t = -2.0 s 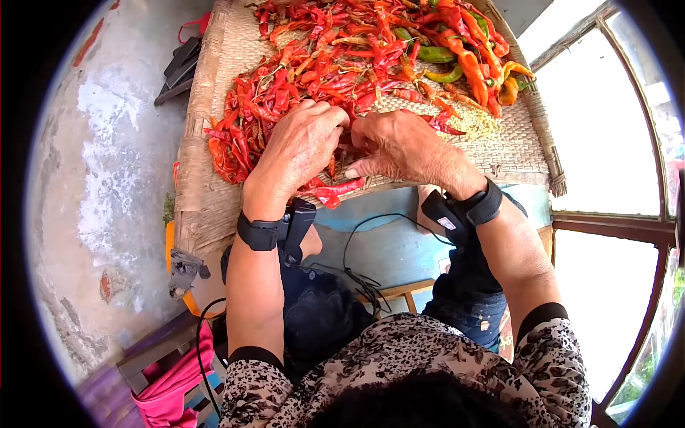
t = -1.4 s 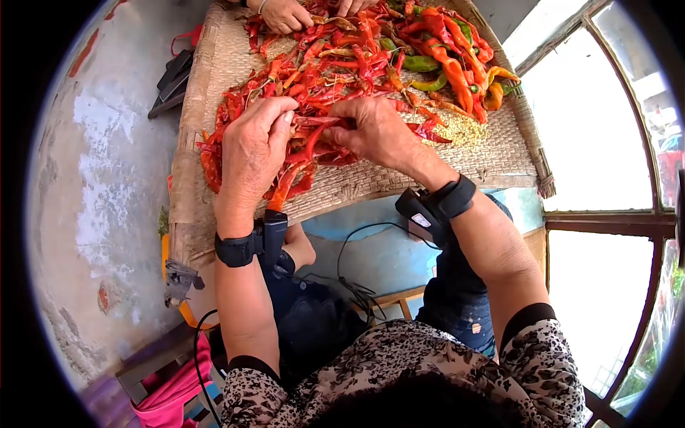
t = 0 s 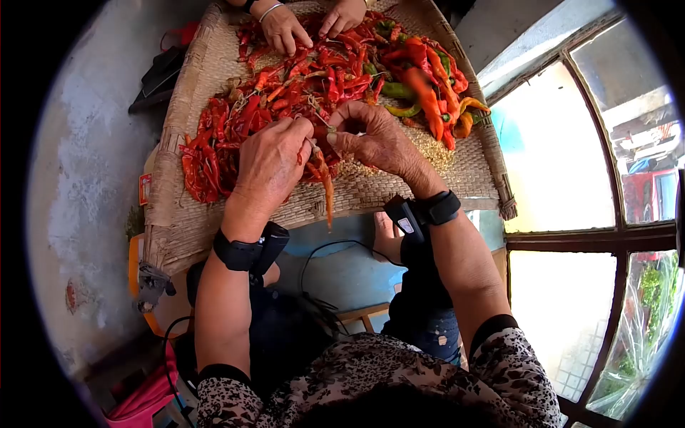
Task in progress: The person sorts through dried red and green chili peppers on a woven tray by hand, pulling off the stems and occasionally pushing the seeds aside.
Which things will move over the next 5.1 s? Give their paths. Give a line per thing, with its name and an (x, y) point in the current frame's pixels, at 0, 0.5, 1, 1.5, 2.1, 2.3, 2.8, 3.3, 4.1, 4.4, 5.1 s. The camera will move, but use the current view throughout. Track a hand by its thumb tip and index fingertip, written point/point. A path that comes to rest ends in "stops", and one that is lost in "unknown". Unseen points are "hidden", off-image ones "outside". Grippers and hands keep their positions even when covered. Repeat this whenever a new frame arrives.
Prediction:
long orange dried chili: (324, 184) (299, 173) (298, 171) (291, 163) (277, 158) (279, 164) (279, 156) (292, 179) (364, 51) hidden hidden
bunch of dried red chilies: (308, 166) (269, 193) (272, 195) (266, 196) (257, 196) (258, 201) (256, 197) (255, 199) hidden hidden hidden
left hand: (303, 139)/(303, 132) (275, 127)/(271, 121) (272, 130)/(273, 123) (265, 122)/(270, 107) (256, 118)/(256, 113) (253, 126)/(252, 122) (256, 117)/(262, 109) (277, 128)/(286, 120) (308, 157)/(304, 149) (300, 169)/(299, 159) (311, 158)/(310, 151)
right hand: (329, 136)/(333, 131) (384, 142)/(385, 123) (382, 96)/(387, 76) (371, 151)/(376, 147) (308, 116)/(314, 104) (312, 134)/(314, 121) (366, 56)/(362, 59) (305, 138)/(305, 129) (343, 74)/(346, 93) (332, 125)/(318, 91) (367, 102)/(363, 105)

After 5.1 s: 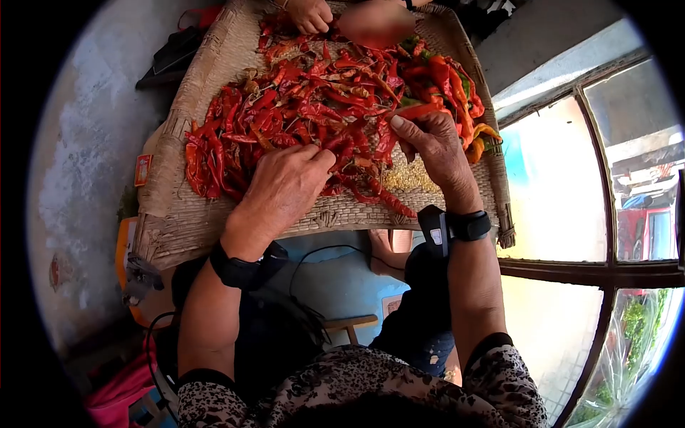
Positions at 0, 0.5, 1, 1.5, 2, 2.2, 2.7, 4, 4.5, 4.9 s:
left hand: (325, 167)/(325, 159) (321, 172)/(320, 163) (324, 184)/(331, 172) (313, 173)/(313, 171) (295, 147)/(303, 142) (286, 141)/(293, 133) (282, 136)/(287, 131) (289, 151)/(291, 146) (306, 152)/(313, 144) (308, 147)/(313, 116)
right hand: (392, 118)/(385, 119) (381, 141)/(388, 137) (387, 107)/(392, 85) (383, 115)/(381, 118) (373, 144)/(378, 135) (405, 104)/(419, 88) (300, 237)/(287, 222) (396, 139)/(402, 127) (352, 149)/(355, 106) (375, 119)/(373, 108)

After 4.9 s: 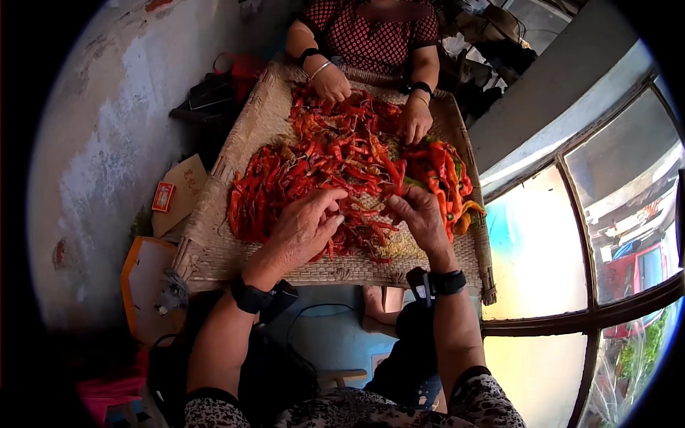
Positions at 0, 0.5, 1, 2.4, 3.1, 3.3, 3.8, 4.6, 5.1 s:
slender dried red chili: hidden hidden (383, 221) (353, 223) hidden hidden hidden hidden hidden
left hand: (338, 215)/(345, 192) (336, 242)/(341, 226) (355, 239)/(351, 206) (340, 228)/(350, 211) (333, 213)/(341, 196) (319, 209)/(328, 193) (320, 206)/(329, 188) (351, 277)/(353, 265) (348, 242)/(346, 234)
right hand: (388, 198)/(386, 189) (367, 232)/(360, 220) (392, 224)/(391, 215) (369, 228)/(367, 215) (350, 206)/(351, 175) (346, 224)/(342, 200) (400, 178)/(404, 169) (380, 246)/(379, 233) (402, 198)/(401, 195)

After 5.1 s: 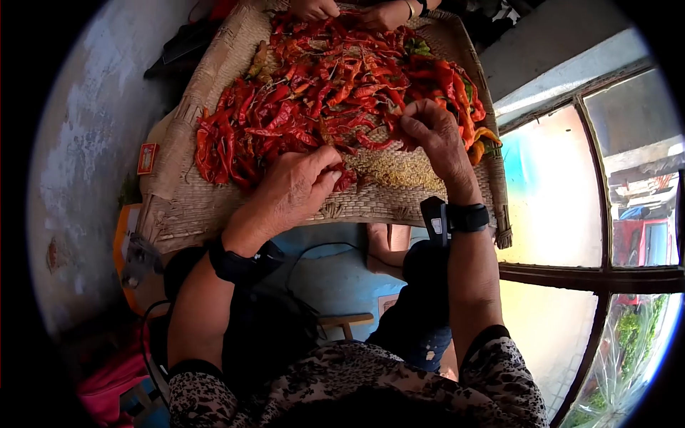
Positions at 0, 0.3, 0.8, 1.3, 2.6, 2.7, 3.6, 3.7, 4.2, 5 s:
long-stemmed red chili: (338, 171) (328, 150) (316, 136) (320, 117) (307, 119) (310, 123) hidden hidden hidden hidden
small orange dried chili: hidden hidden hidden hidden hidden hidden hidden hidden (347, 211) (401, 119)
left hand: (336, 171)/(333, 162) (326, 151)/(321, 143) (310, 129)/(307, 123) (313, 112)/(312, 107) (299, 117)/(293, 90) (300, 119)/(296, 98) (339, 144)/(339, 118) (354, 167)/(363, 134) (299, 145)/(309, 131) (336, 141)/(337, 100)
right hand: (402, 116)/(401, 114) (366, 150)/(365, 139) (426, 81)/(435, 70) (325, 88)/(309, 58) (390, 105)/(384, 93) (390, 109)/(381, 97) (397, 82)/(407, 74) (378, 105)/(387, 89) (386, 126)/(381, 120) (390, 131)/(389, 125)

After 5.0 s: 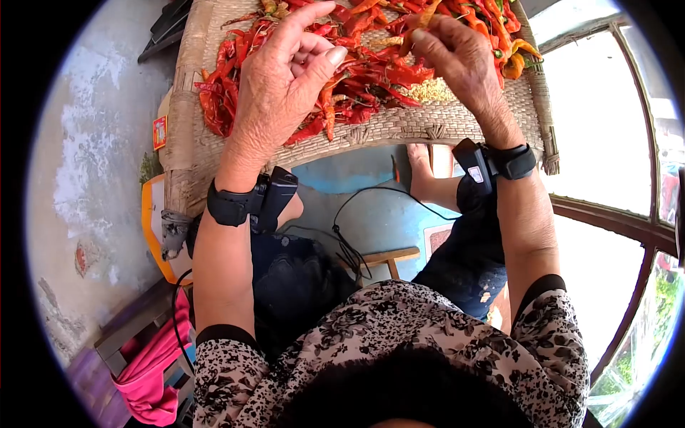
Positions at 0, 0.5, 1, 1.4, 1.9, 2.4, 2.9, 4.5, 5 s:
left hand: (344, 50)/(336, 8) (340, 104)/(354, 80) (341, 105)/(354, 81) (343, 96)/(353, 83) (324, 94)/(333, 80) (286, 53)/(286, 38) (308, 19)/(294, 8) unknown
right hand: (411, 36)/(409, 32) (393, 185)/(390, 177) (395, 182)/(397, 171) (388, 199)/(386, 198) (421, 45)/(406, 13) (387, 67)/(384, 50) (411, 19)/outside (339, 32)/(342, 25) unknown

